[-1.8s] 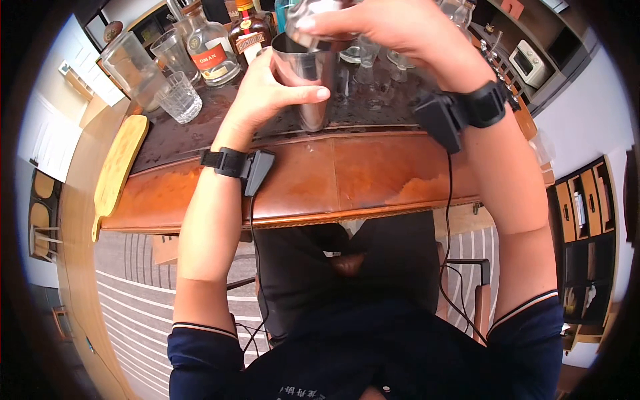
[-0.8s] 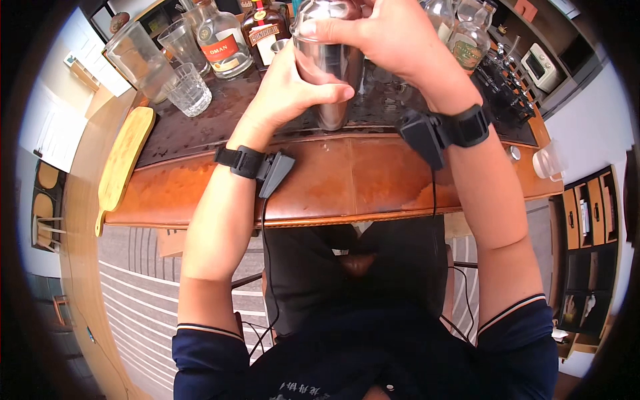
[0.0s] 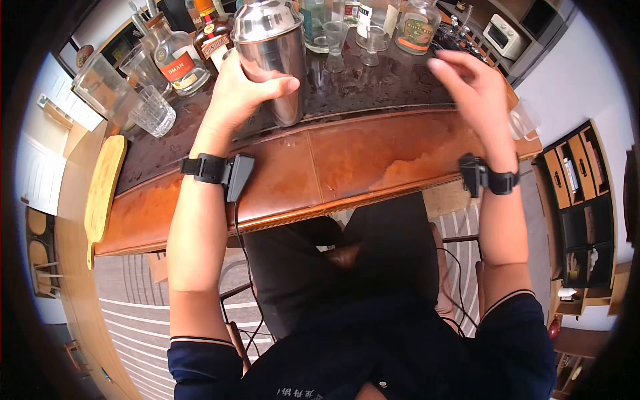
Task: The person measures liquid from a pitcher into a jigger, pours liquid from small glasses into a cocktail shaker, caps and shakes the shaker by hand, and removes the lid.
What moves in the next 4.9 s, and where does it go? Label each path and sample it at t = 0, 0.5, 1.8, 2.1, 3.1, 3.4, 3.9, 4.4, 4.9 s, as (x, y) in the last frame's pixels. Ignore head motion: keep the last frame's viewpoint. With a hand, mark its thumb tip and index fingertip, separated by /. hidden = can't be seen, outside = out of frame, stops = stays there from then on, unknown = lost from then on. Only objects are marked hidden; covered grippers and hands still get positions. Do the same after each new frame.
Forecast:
steel cocktail shaker cup: (278, 76) (276, 76) (268, 78) (268, 81) (315, 80) (316, 66) (312, 74) (338, 62) (333, 22)
domed steel shaker strainer lid: (266, 18) (265, 16) (259, 21) (256, 22) outside outside (294, 26) outside outside
small steel shaker cap: (474, 112) (477, 113) outside (221, 0) outside outside outside outside hidden
left hand: (293, 83)/(275, 51) (295, 82)/(276, 53) (294, 88)/(279, 44) (286, 87)/(281, 55) (291, 94)/(294, 85) (293, 57)/(314, 72) (301, 46)/(331, 51) (316, 27)/(346, 31) outside/(333, 15)
right hand: (434, 66)/(441, 51) (464, 117)/(473, 104) (239, 50)/outside (235, 47)/outside (263, 22)/outside (291, 17)/outside (281, 60)/outside (309, 24)/outside unknown

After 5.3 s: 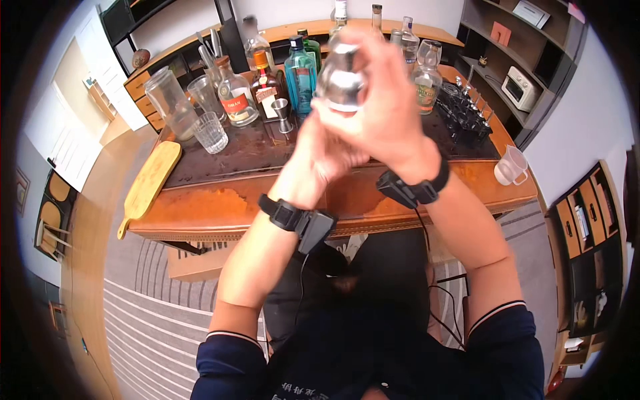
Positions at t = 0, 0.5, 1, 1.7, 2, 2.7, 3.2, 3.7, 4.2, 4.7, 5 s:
steel cocktail shaker cup: (341, 122) (378, 74) (383, 61) (352, 130) (379, 78) (437, 120) (476, 110) (451, 119) (381, 117) (384, 128) (472, 129)
domed steel shaker strainer lid: (342, 86) (422, 49) (450, 74) (356, 102) (434, 80) (554, 181) (606, 181) (574, 169) (418, 103) (413, 106) (567, 284)
small steel shaker cap: (344, 56) (466, 24) (526, 83) (365, 77) (489, 74) (603, 229) (544, 153) (489, 111) (451, 89) (440, 85) hidden
left hand: (331, 95)/(364, 94) (310, 65)/(356, 83) (280, 55)/(336, 72) (321, 121)/(362, 130) (304, 91)/(359, 103) (268, 92)/(358, 97) (282, 66)/(376, 72) (273, 94)/(374, 92) (322, 114)/(374, 128) (338, 107)/(396, 134) (288, 50)/(400, 57)
right hand: (328, 103)/(352, 38) (376, 54)/(462, 5) (355, 67)/outside (331, 117)/(369, 47) (352, 93)/(424, 15) (380, 132)/(440, 47) (377, 104)/(476, 30) (420, 175)/(453, 77) (367, 128)/(421, 53) (372, 122)/(438, 56) (439, 192)/(506, 124)

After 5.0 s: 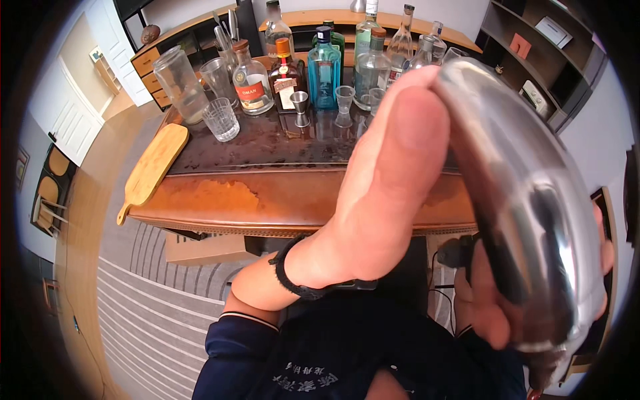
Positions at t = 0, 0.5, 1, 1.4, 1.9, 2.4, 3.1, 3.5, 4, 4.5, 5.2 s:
steel cocktail shaker cup: (520, 190) (519, 189) (497, 170) (413, 140) (384, 139) (373, 132) stops
domed steel shaker strainer lid: (562, 335) (554, 332) (554, 308) (441, 101) (397, 96) (379, 87) (379, 90) (381, 90) (380, 90) (380, 90) (379, 85)
small steel shaker cap: hidden hidden hidden (459, 77) (404, 74) (386, 68) (407, 52) (490, 121) (488, 134) stops
left hand: (388, 86)/(464, 94) (398, 53)/(471, 92) (366, 57)/(432, 85) (367, 142)/(393, 171) (382, 146)/(373, 99) (389, 126)/(374, 76) (400, 117)/(378, 84) (398, 118)/(376, 82) (400, 120)/(377, 82) (399, 126)/(373, 81) (396, 130)/(372, 87)
right hand: (470, 227)/(542, 179) (473, 155)/(564, 118) (488, 146)/(548, 115) (414, 106)/(463, 62) (371, 105)/(408, 59) (357, 99)/(392, 56) (406, 54)/(414, 40) (487, 118)/(497, 119) (484, 133)/(493, 133) (422, 102)/(433, 82) (366, 107)/(387, 80)

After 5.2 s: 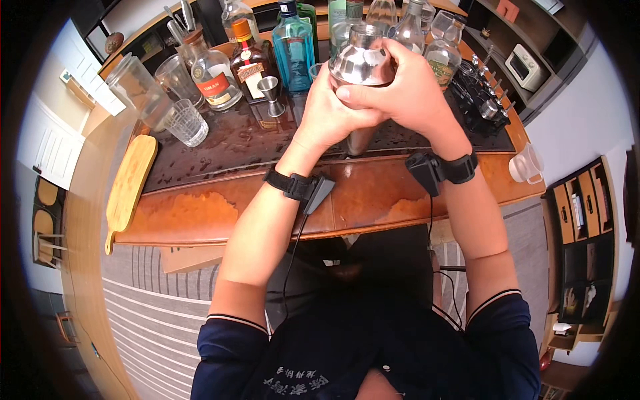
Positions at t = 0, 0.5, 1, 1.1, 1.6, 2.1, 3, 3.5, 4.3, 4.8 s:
steel cocktail shaker cup: (360, 118) (360, 108) (361, 109) (362, 110) (345, 104) (181, 142) (148, 121) (151, 118) (139, 113) (145, 114)
domed steel shaker strainer lid: (362, 60) (455, 69) (493, 156) stops
left hand: (388, 114)/(353, 62) (387, 117)/(346, 62) (383, 124)/(358, 71) (387, 132)/(361, 81) (370, 121)/(341, 84) (189, 145)/(173, 122) (152, 141)/(138, 111) (149, 138)/(142, 101) (141, 111)/(160, 82) (145, 117)/(166, 77)
right hand: (348, 91)/(371, 52) (436, 93)/(448, 69) (477, 166)/(497, 155) (477, 167)/(498, 158) (476, 167)/(496, 158) (476, 163)/(508, 156) stops

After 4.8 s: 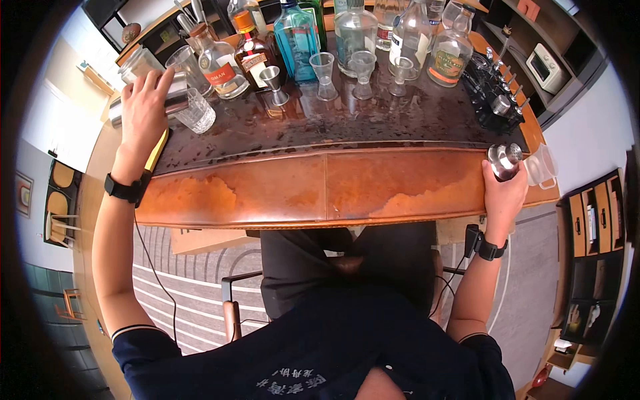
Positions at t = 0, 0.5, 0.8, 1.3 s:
steel cocktail shaker cup: (152, 104) (232, 109) (283, 107) (414, 86)
left hand: (152, 106)/(171, 69) (237, 134)/(227, 79) (306, 144)/(278, 85) (436, 114)/(411, 74)
right hand: (487, 163)/(518, 162) (487, 164)/(517, 159) (487, 164)/(517, 159) (494, 178)/(526, 169)

